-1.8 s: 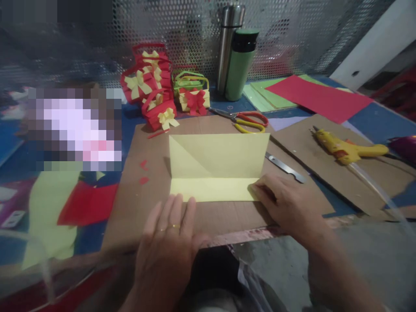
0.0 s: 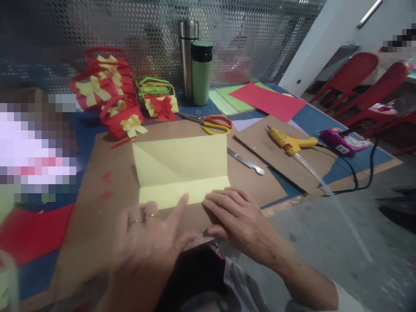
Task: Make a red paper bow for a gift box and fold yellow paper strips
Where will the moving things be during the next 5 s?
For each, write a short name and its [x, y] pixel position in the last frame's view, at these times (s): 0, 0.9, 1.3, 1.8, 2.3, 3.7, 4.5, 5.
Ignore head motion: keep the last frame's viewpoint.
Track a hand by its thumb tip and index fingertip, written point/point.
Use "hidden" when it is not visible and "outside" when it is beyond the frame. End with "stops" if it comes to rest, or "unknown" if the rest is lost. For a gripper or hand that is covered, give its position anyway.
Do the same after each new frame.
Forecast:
left hand: [188, 223]/[181, 196] [195, 224]/[188, 195] [194, 223]/[188, 194] [195, 223]/[189, 194] [178, 194]/[168, 193] [149, 208]/[141, 214] [165, 215]/[164, 204] [177, 221]/[165, 209]
right hand: [205, 236]/[201, 207] [202, 222]/[197, 204] [236, 207]/[226, 200] [201, 193]/[207, 194] [204, 191]/[206, 193] [203, 191]/[208, 194] [202, 189]/[208, 190] [198, 194]/[207, 192]

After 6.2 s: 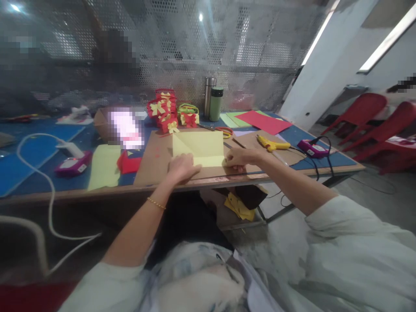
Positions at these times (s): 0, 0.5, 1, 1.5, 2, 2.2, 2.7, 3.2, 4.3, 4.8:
creased yellow paper sheet: [198, 149] [199, 150] [198, 149] [198, 149] [198, 149] [199, 151] [199, 153] [202, 153] [200, 164] [190, 167]
left hand: [199, 166]/[193, 166] [201, 165]/[192, 164] [197, 166]/[190, 164] [167, 166]/[167, 170] [206, 177]/[201, 164] [207, 178]/[202, 163] [210, 180]/[202, 165] [203, 166]/[198, 164] [181, 177]/[189, 177] [165, 182]/[177, 176]
right hand: [223, 169]/[233, 167] [211, 162]/[216, 166] [211, 161]/[215, 166] [212, 161]/[215, 165] [210, 160]/[212, 163] [201, 168]/[200, 167] [222, 177]/[217, 166] [199, 191]/[199, 179] [196, 180]/[194, 182] [220, 176]/[214, 178]

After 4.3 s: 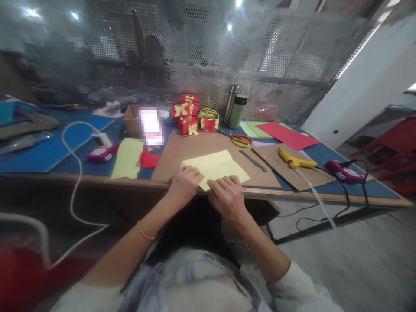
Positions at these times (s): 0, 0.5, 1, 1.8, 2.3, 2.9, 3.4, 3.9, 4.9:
creased yellow paper sheet: [216, 169] [206, 170] [206, 167] [204, 169] [203, 170] [201, 171] [201, 170] [200, 169] [205, 171]
left hand: [195, 179]/[202, 180] [179, 182]/[191, 177] [187, 170]/[185, 175] [180, 172]/[192, 166] [178, 175]/[189, 171] [178, 176]/[187, 172] [177, 175]/[187, 171] [177, 173]/[186, 171] [176, 177]/[181, 180]
right hand: [211, 185]/[208, 186] [235, 185]/[229, 186] [228, 171]/[236, 182] [228, 174]/[222, 171] [230, 173]/[223, 171] [231, 174]/[228, 169] [229, 172]/[229, 171] [230, 171]/[230, 172] [230, 172]/[232, 176]

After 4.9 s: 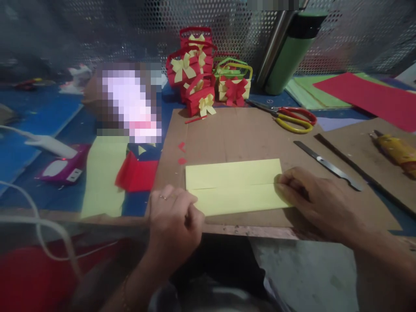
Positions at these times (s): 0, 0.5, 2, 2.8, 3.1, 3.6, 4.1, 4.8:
left hand: [187, 205]/[196, 209] [186, 206]/[195, 211] [204, 199]/[202, 198] [202, 196]/[201, 193] [203, 199]/[207, 187] [204, 195]/[220, 179] unknown
right hand: [279, 186]/[282, 189] [280, 185]/[283, 189] [281, 183]/[283, 189] [281, 183]/[285, 191] [284, 183]/[287, 192] [288, 185]/[276, 190] [273, 199]/[274, 190] [270, 203]/[275, 187]

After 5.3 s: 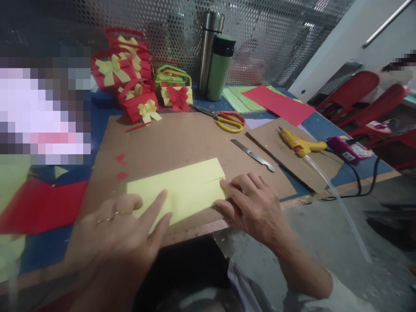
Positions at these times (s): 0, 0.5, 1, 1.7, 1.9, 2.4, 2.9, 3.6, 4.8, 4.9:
left hand: [156, 213]/[165, 192] [163, 209]/[169, 194] [177, 216]/[179, 197] [199, 227]/[181, 196] [199, 229]/[180, 198] [188, 243]/[166, 213] [200, 238]/[169, 208] [203, 224]/[183, 190] [198, 223]/[181, 188] [198, 224]/[182, 188]
right hand: [215, 201]/[218, 186] [214, 201]/[219, 188] [217, 198]/[220, 189] [208, 217]/[198, 196] [201, 228]/[196, 192] [202, 224]/[196, 194] [202, 220]/[199, 190] [198, 222]/[194, 191] [236, 205]/[231, 180] [220, 215]/[213, 187]

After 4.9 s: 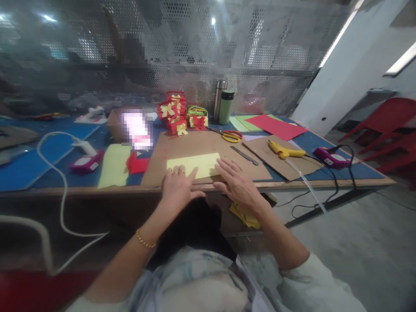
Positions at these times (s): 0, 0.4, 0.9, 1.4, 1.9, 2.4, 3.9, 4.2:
creased yellow paper sheet: [194, 166] [200, 162] [200, 161] [202, 162] [201, 163] [201, 162] [194, 161] [195, 161]
left hand: [203, 192]/[196, 168] [198, 174]/[194, 161] [203, 173]/[201, 174] [186, 177]/[183, 177] [171, 175]/[168, 176] [174, 165]/[174, 163] [204, 180]/[201, 173] [204, 180]/[200, 171]
right hand: [216, 182]/[214, 167] [203, 184]/[204, 169] [203, 186]/[204, 169] [204, 186]/[204, 169] [205, 186]/[205, 169] [204, 186]/[204, 169] [209, 169]/[216, 172] [216, 168]/[224, 170]

